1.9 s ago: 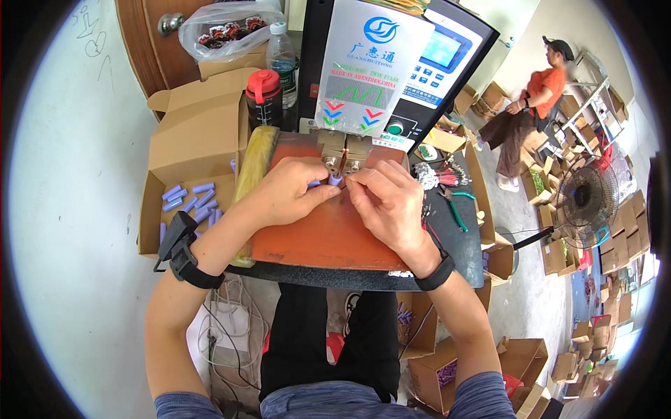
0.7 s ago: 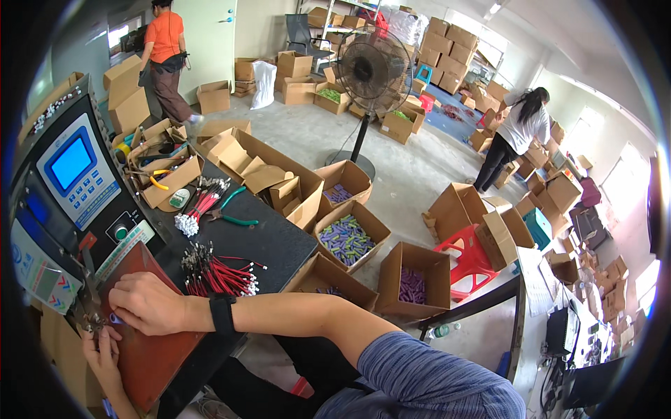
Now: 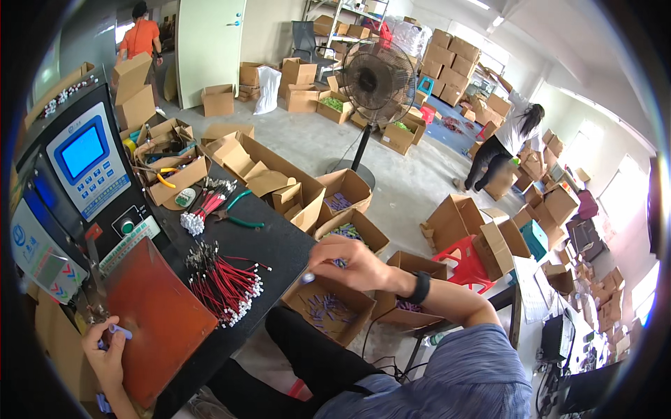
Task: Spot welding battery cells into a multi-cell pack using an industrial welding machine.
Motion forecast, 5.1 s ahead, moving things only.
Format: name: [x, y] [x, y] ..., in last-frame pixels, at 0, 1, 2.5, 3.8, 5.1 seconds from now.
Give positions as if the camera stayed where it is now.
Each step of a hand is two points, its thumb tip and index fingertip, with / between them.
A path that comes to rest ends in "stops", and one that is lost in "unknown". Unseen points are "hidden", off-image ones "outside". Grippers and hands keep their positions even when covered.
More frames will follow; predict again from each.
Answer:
purple battery cell: [122, 331] [121, 319] [122, 329] [124, 315] [122, 313]
red and black wire lead with white connector: hidden hidden hidden [197, 200] [126, 303]
left hand: [118, 334]/[111, 322] [128, 328]/[124, 315] [130, 335]/[122, 323] [130, 322]/[126, 310] [131, 323]/[124, 311]
right hand: [314, 272]/[313, 271] [239, 263]/[247, 256] [228, 252]/[229, 245] [197, 213]/[201, 209] [128, 305]/[124, 302]

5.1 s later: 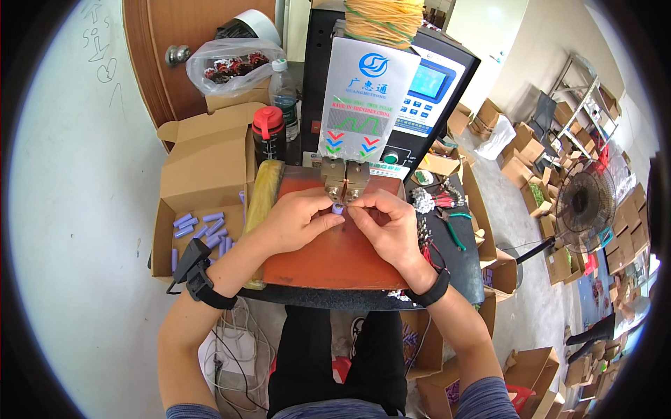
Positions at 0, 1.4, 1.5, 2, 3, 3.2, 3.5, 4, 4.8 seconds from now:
purple battery cell: [338, 208] hidden hidden [330, 208] [337, 209] [337, 209] [336, 211] [446, 277] hidden
red and black wire lead with white connector: [353, 207] hidden hidden hidden [351, 205] [351, 205] [351, 207] [477, 273] hidden
left hand: [339, 223]/[340, 209] [296, 192]/[299, 190] [299, 192]/[303, 189] [336, 219]/[336, 207] [338, 222]/[334, 217] [339, 222]/[333, 217] [335, 222]/[335, 216] [318, 200]/[325, 198] [292, 189]/[296, 190]
right hand: [354, 211]/[353, 205] [347, 202]/[351, 199] [353, 206]/[356, 195] [366, 203]/[374, 182] [357, 208]/[357, 203] [357, 208]/[357, 205] [357, 210]/[357, 206] [464, 270]/[464, 264] [416, 354]/[417, 349]

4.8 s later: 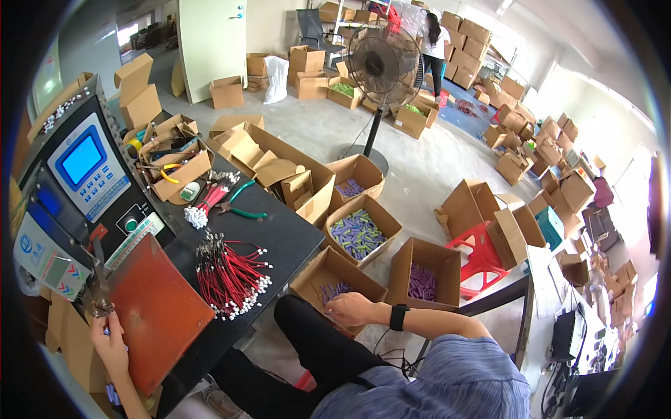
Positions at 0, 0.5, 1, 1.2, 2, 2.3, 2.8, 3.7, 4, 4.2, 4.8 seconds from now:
purple battery cell: [107, 331] [109, 318] [114, 335] [116, 332] [117, 328] [120, 328] [120, 326] [120, 329] [118, 330] [119, 326] [119, 325]
left hand: [111, 314]/[114, 311] [107, 313]/[108, 316] [114, 314]/[111, 311] [116, 315]/[110, 310] [119, 316]/[112, 316] [123, 319]/[114, 313] [134, 333]/[124, 317] stops
right hand: [333, 316]/[331, 311] [379, 247]/[383, 237] [429, 163]/[435, 149] [433, 164]/[438, 148] [441, 158]/[444, 138] [439, 154]/[443, 136] [348, 290]/[350, 293] [314, 347]/[325, 348] [358, 261]/[358, 258] [412, 176]/[417, 160] [369, 234]/[366, 237]

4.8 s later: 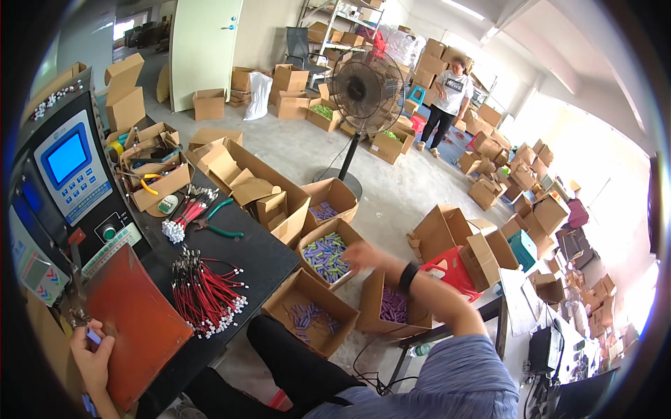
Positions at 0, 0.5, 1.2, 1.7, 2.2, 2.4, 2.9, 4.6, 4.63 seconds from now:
left hand: [106, 346]/[96, 329] [105, 347]/[93, 323] [106, 348]/[93, 325] [105, 347]/[94, 325] [105, 347]/[94, 325] [106, 346]/[94, 325] [105, 347]/[94, 325] [85, 324]/[80, 332] [84, 325]/[79, 332]
right hand: [341, 258]/[338, 261] [281, 366]/[280, 363] stops

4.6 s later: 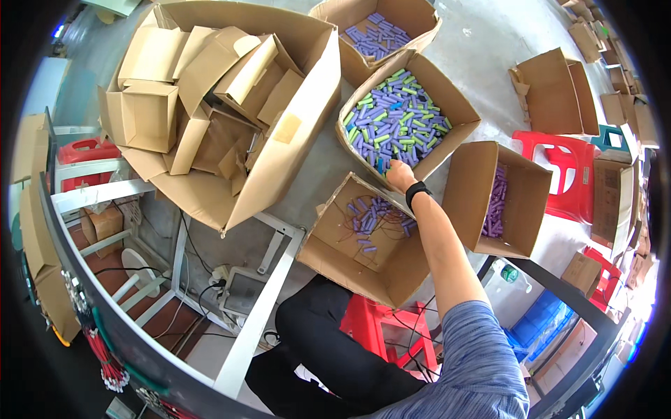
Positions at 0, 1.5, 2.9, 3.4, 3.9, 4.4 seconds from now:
right hand: [385, 173]/[384, 170] [378, 165]/[375, 156] [325, 368]/[328, 368] [335, 359]/[338, 358] [331, 352]/[334, 349] [331, 351]/[334, 349]

